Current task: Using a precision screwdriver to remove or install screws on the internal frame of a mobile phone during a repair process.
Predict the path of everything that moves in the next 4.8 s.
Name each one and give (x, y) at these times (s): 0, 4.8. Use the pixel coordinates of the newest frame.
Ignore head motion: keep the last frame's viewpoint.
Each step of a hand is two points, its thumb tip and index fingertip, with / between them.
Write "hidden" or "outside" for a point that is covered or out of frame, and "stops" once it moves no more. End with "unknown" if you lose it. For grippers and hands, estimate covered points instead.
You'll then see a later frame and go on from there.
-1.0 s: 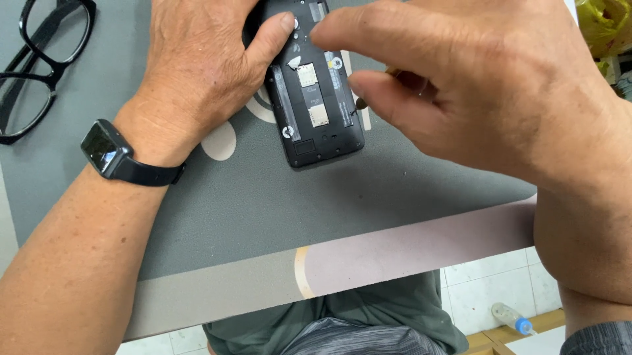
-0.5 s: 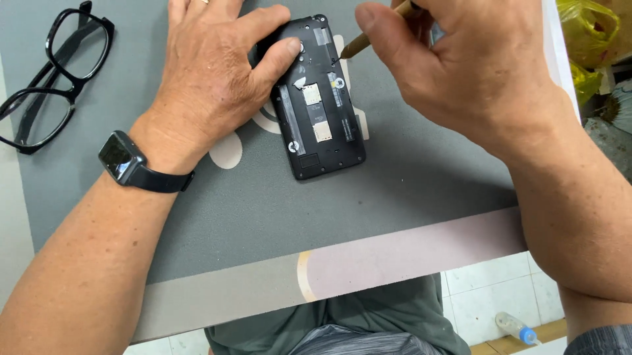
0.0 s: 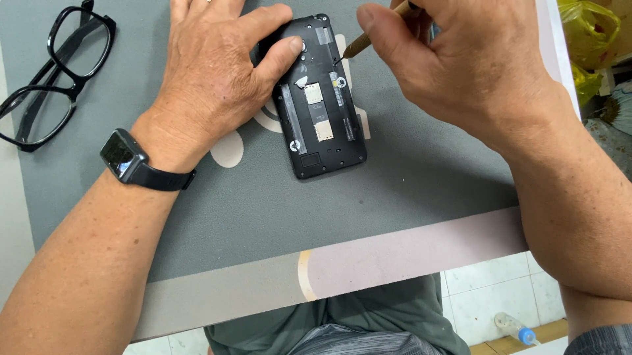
gold precision screwdriver: (380, 30) (367, 26)
left hand: (297, 37)/(286, 27) (297, 46)/(309, 26)
right hand: (377, 5)/(417, 31) (342, 21)/(409, 37)

